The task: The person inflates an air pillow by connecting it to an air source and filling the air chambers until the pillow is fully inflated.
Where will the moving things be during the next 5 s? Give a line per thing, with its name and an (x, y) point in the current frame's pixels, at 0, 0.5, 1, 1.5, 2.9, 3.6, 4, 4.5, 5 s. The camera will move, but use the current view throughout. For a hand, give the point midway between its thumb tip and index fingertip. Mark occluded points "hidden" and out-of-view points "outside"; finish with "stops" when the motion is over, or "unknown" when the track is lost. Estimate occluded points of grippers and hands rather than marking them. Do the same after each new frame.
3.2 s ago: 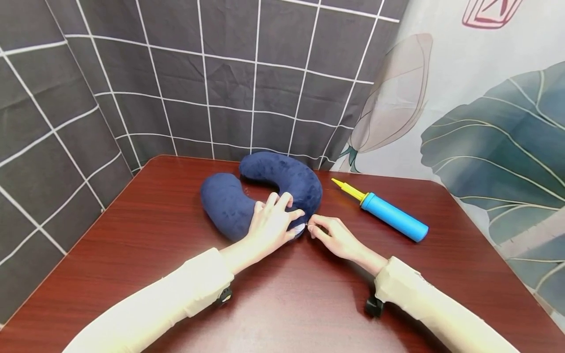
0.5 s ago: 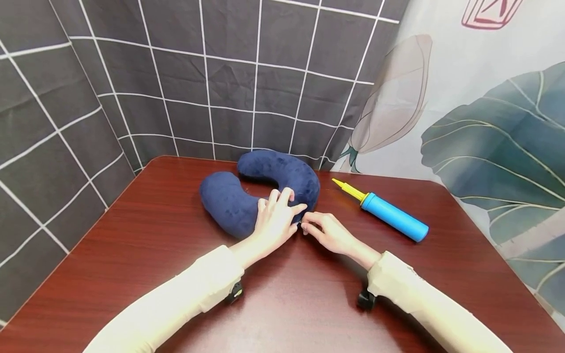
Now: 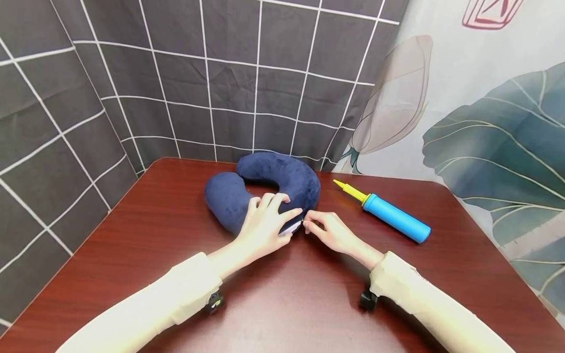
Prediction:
navy blue U-shaped neck pillow: (273, 200) (271, 201) (272, 202) (273, 202) (275, 203) (271, 200) (269, 195) (269, 196) (263, 210)
left hand: (300, 221) (299, 221) (301, 222) (296, 221) (301, 221) (301, 218) (296, 207) (297, 209) (301, 209)

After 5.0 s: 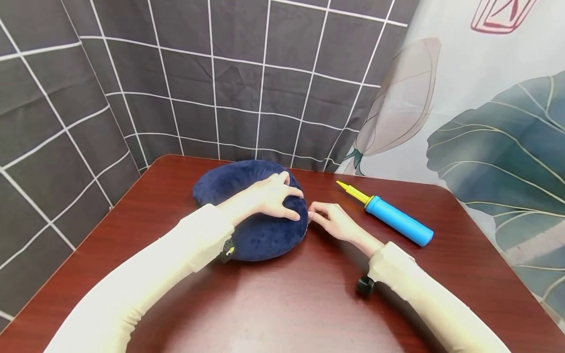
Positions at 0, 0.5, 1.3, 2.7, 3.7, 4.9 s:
left hand: (304, 209) (303, 214) (305, 215) (308, 220) (307, 221) (297, 232)
right hand: (311, 219) (312, 222) (316, 224) (308, 233) (307, 239) (311, 242)

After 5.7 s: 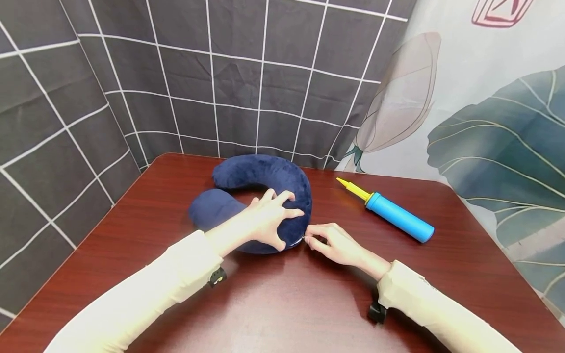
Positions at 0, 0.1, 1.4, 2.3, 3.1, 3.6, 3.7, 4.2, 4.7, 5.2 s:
navy blue U-shaped neck pillow: (267, 206) (267, 206) (268, 206) (271, 205) (271, 205) (273, 203) (273, 203) (276, 203) (280, 202) (283, 199)
left hand: (299, 231) (299, 231) (303, 229) (295, 234) (298, 232) (304, 228) (301, 228) (260, 223) (264, 225) (290, 223)
right hand: (310, 244) (311, 243) (305, 248) (310, 250) (305, 252) (313, 245) (314, 244) (319, 243) (321, 239) (328, 230)

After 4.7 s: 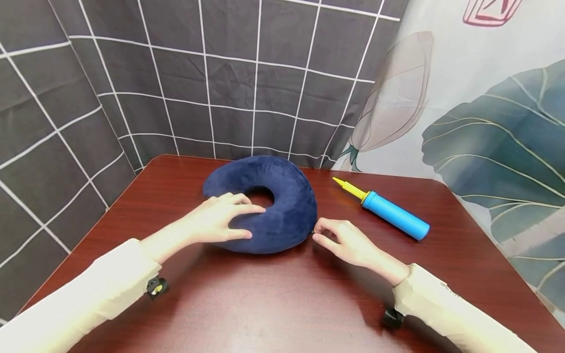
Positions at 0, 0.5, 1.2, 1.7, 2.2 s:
navy blue U-shaped neck pillow: (276, 202) (279, 200) (277, 194) (278, 193) (282, 191)
left hand: (261, 226) (286, 223) (306, 208) (307, 207) (266, 187)
right hand: (318, 239) (325, 230) (330, 223) (333, 215) (326, 204)

